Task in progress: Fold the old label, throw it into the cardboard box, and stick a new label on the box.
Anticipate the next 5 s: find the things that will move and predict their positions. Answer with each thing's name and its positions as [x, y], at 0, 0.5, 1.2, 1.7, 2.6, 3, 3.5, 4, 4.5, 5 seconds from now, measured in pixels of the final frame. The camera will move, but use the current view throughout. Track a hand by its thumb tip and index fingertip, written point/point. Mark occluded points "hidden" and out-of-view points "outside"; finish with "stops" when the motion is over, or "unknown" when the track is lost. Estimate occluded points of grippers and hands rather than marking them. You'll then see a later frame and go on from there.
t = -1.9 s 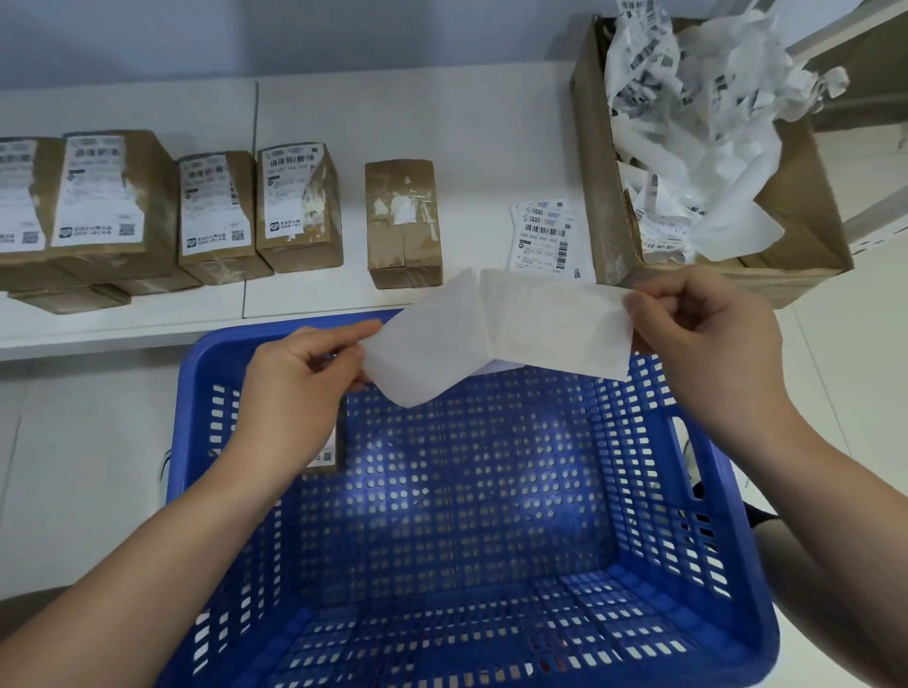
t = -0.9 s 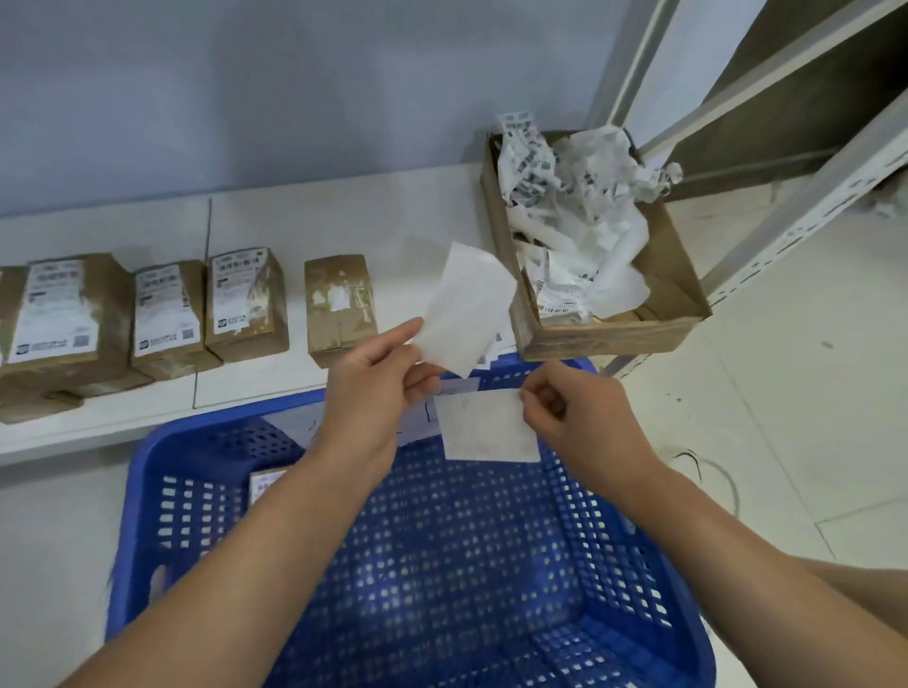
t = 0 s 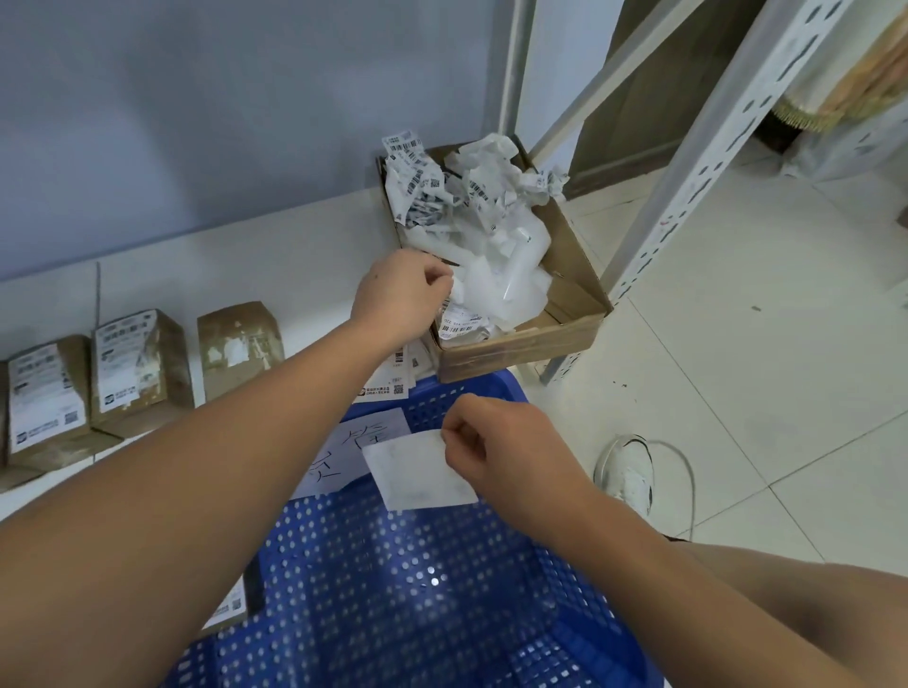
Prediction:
new printed shipping label: [420, 471] [286, 487] [246, 486] [243, 450] [257, 449] [263, 428] [299, 398] [285, 415] [292, 410] [247, 430]
small taped cardboard box: [240, 348] [240, 348] [240, 348] [240, 348] [240, 348] [240, 348] [240, 348] [244, 355] [263, 341] [176, 486]
left hand: [443, 274]/[453, 275] [211, 504]/[225, 525] [244, 508]/[249, 509] [216, 485]/[223, 490] [228, 490]/[234, 486] [230, 483]/[227, 477] [189, 397]/[172, 374] [259, 357]/[199, 359] [294, 356]/[226, 319] [97, 477]/[104, 431]
right hand: [447, 426]/[450, 437] [329, 452]/[342, 469] [259, 551]/[279, 550] [294, 456]/[290, 421] [303, 451]/[282, 435] [308, 435]/[290, 416] [338, 408]/[318, 388] [326, 421]/[301, 405] [335, 413]/[309, 400] [302, 438]/[274, 421]

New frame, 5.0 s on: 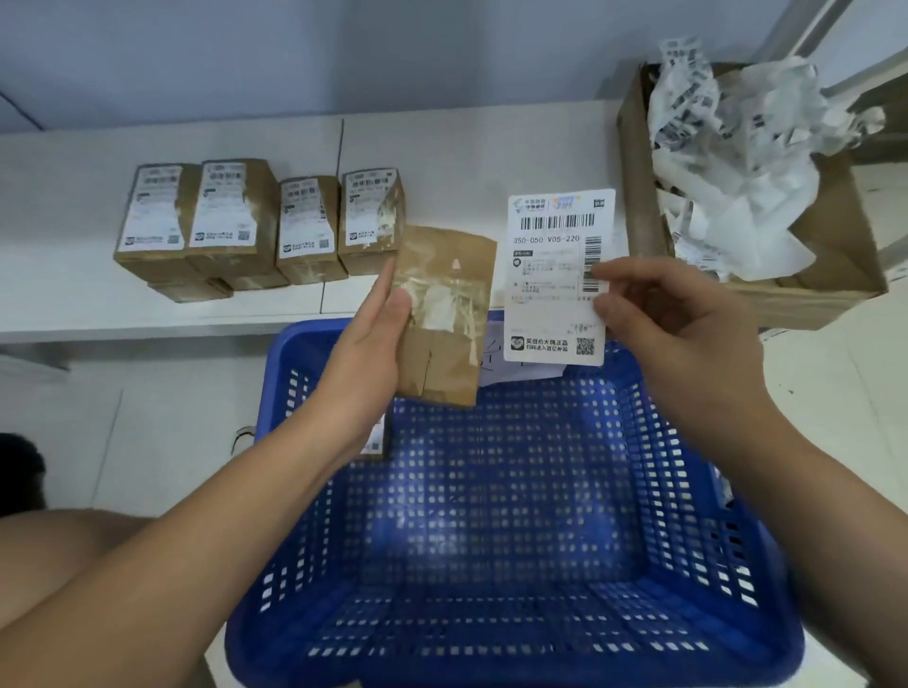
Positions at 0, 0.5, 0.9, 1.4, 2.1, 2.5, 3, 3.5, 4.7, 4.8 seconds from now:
new printed shipping label: [558, 278] [558, 282] [521, 304] [520, 311] [519, 317] [519, 309] [512, 311] stops
small taped cardboard box: [443, 315] [486, 343] [476, 318] [495, 316] [496, 317] [488, 321] [497, 319] stops
left hand: [404, 283]/[402, 249] [457, 318]/[445, 265] [439, 281]/[434, 248] [461, 294]/[436, 248] [462, 297]/[439, 250] [458, 299]/[432, 256] [460, 294]/[438, 251] [458, 292]/[437, 249] [463, 296]/[444, 255] [464, 296]/[445, 255]
right hand: [601, 302]/[596, 275] [600, 305]/[603, 273] [561, 315]/[557, 287] [564, 326]/[559, 297] [558, 328]/[549, 297] [562, 322]/[549, 290] [554, 327]/[544, 295] stops

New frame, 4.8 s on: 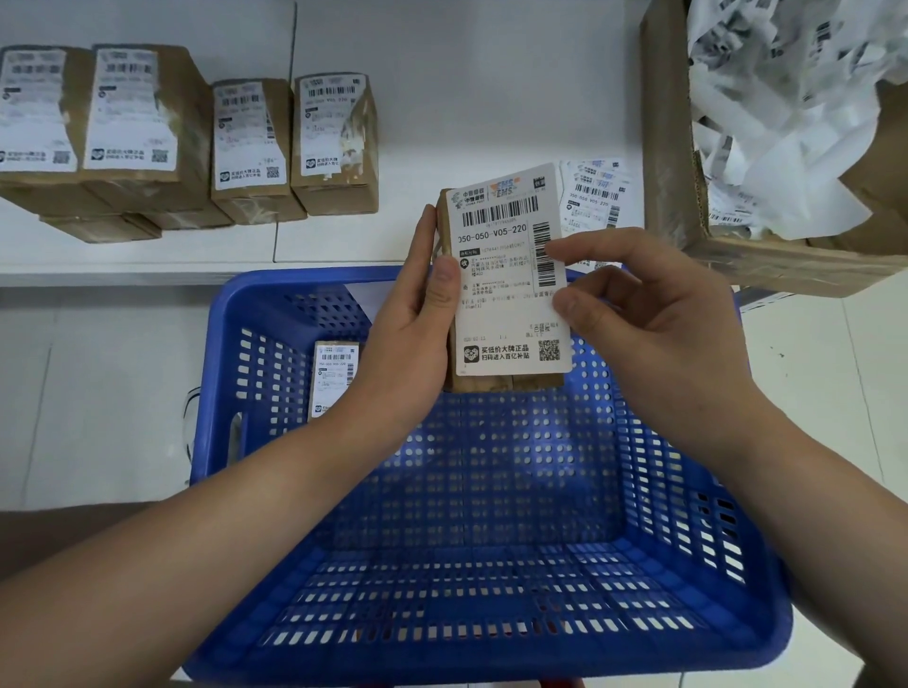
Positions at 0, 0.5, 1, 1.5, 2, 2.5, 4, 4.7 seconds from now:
new printed shipping label: [508, 274] [508, 275] [508, 281] [508, 287] [520, 298] [514, 285] [524, 280] [528, 276]
small taped cardboard box: [498, 288] [500, 287] [501, 288] [503, 291] [517, 302] [511, 289] [522, 284] [525, 280]
left hand: [453, 255]/[426, 195] [453, 258]/[422, 200] [466, 266]/[429, 194] [471, 274]/[429, 193] [482, 285]/[448, 202] [467, 267]/[438, 194] [510, 337]/[454, 189] [506, 336]/[464, 186]
right hand: [563, 297]/[555, 259] [563, 298]/[553, 263] [547, 304]/[551, 266] [525, 313]/[558, 266] [506, 313]/[553, 227] [555, 278]/[549, 230] [519, 359]/[566, 189] [564, 368]/[581, 199]

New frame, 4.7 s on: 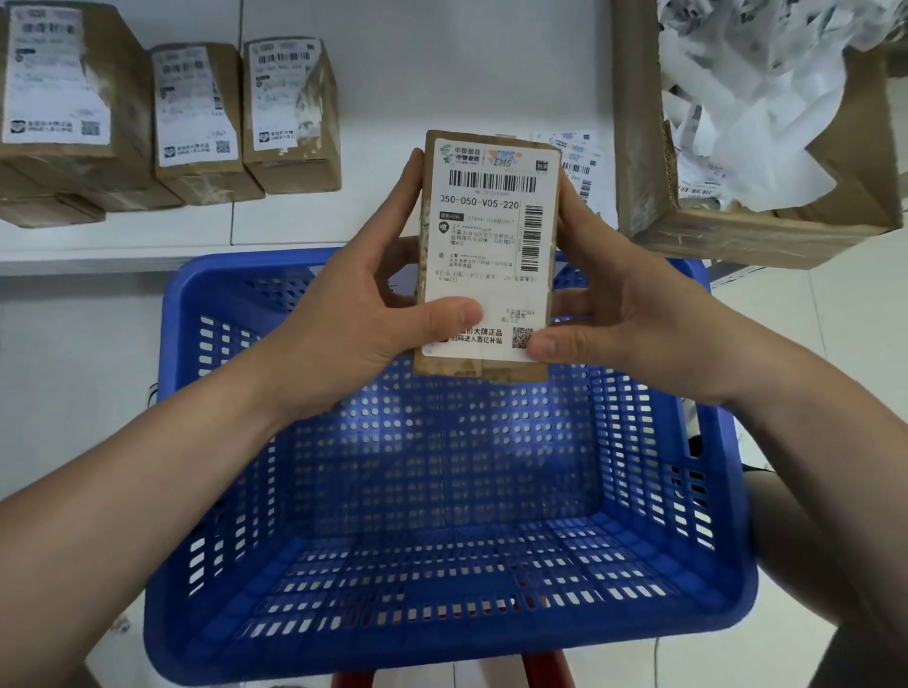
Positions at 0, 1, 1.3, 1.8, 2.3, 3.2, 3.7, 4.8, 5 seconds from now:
new printed shipping label: [491, 251] [491, 283] [468, 324] [453, 340] [463, 326] [433, 353] [442, 339] [490, 256] [496, 257]
small taped cardboard box: [488, 255] [488, 287] [466, 327] [453, 343] [463, 330] [434, 355] [442, 343] [489, 261] [493, 263]
left hand: [469, 315]/[421, 156] [494, 315]/[420, 124] [440, 225]/[456, 197] [492, 281]/[457, 212] [510, 350]/[463, 175] [496, 270]/[448, 244] [487, 281]/[452, 224] [468, 280]/[431, 167] [471, 283]/[440, 168]
right hand: [530, 346]/[545, 169] [502, 353]/[541, 159] [484, 395]/[491, 205] [472, 413]/[480, 220] [471, 398]/[490, 208] [440, 415]/[466, 227] [449, 400]/[466, 228] [487, 297]/[520, 186] [541, 215]/[553, 182]

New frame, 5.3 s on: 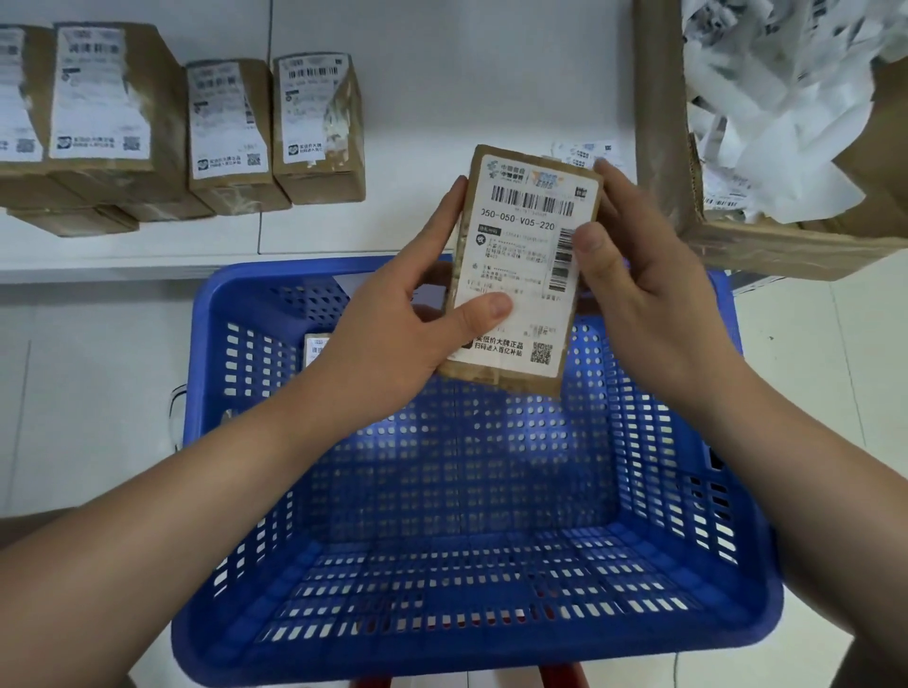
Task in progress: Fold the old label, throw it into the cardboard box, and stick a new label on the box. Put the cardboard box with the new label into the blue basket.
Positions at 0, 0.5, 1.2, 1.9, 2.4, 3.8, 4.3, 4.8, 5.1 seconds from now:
new printed shipping label: [521, 265] [532, 290] [440, 377] [375, 372] [369, 367] [373, 376] stops
small taped cardboard box: [519, 270] [524, 298] [437, 393] [375, 377] [369, 370] [374, 380] stops
larger cardboard box with torn label: [24, 112] [24, 112] [24, 112] [24, 112] [24, 112] [87, 115] [106, 119] [314, 72] [389, 121]
cardboard box with torn label: [116, 108] [116, 108] [116, 108] [116, 108] [116, 108] [116, 98] [127, 84] [432, 82] [508, 145]
left hand: [505, 295]/[456, 170] [524, 375]/[463, 219] [310, 334]/[313, 264] [285, 303]/[307, 255] [284, 296]/[309, 250] [70, 183]/outside [85, 173]/[32, 73] [324, 132]/outside [416, 177]/[393, 61]
right hand: [582, 227]/[591, 166] [484, 335]/[535, 228] [414, 426]/[460, 338] [345, 393]/[394, 363] [358, 378]/[387, 358] [6, 117]/[135, 53] [39, 114]/[144, 50] [380, 116]/[447, 44] [466, 173]/[521, 120]

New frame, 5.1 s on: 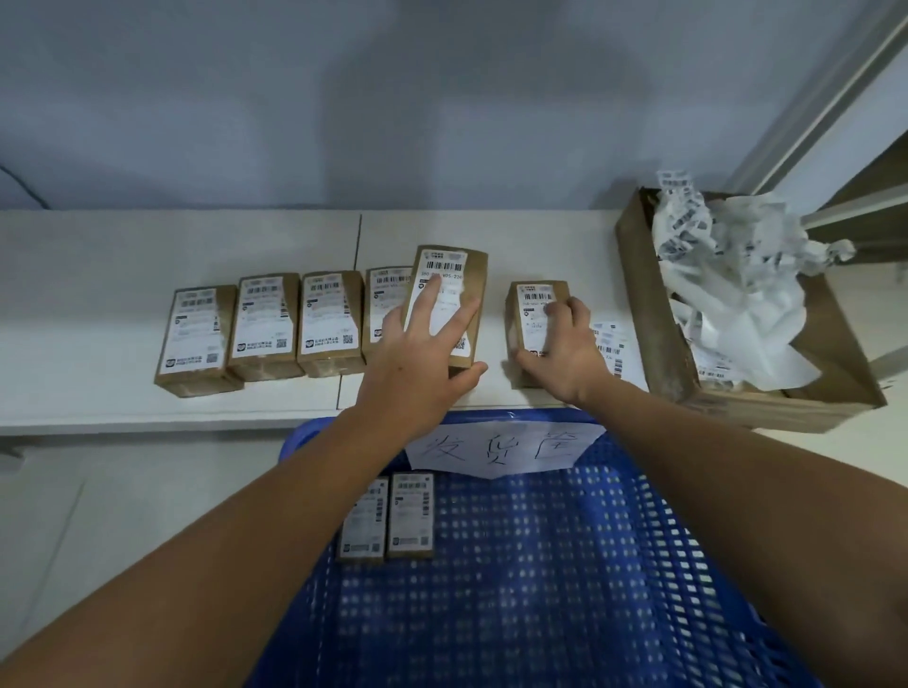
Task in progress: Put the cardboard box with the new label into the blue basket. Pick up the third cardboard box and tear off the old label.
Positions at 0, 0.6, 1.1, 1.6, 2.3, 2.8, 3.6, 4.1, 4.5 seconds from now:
larger cardboard box with torn label: [444, 308] [516, 364] [584, 438] [528, 399] [523, 378] [526, 390] [521, 392] [525, 390] [509, 387]
cardboard box with torn label: [538, 328] [579, 364] stops
left hand: [482, 361]/[468, 289] [584, 468]/[547, 346] [617, 519]/[550, 389] [501, 396]/[495, 336] [521, 385]/[488, 309] [534, 412]/[498, 327] [528, 408]/[492, 325] [530, 406]/[491, 324] [519, 407]/[479, 325]
right hand: [509, 350]/[547, 311] [561, 413]/[560, 328] [619, 481]/[622, 405] [569, 434]/[558, 369] [554, 434]/[558, 379] [551, 467]/[554, 406] [548, 466]/[546, 402] [558, 450]/[554, 407] [548, 454]/[549, 453]

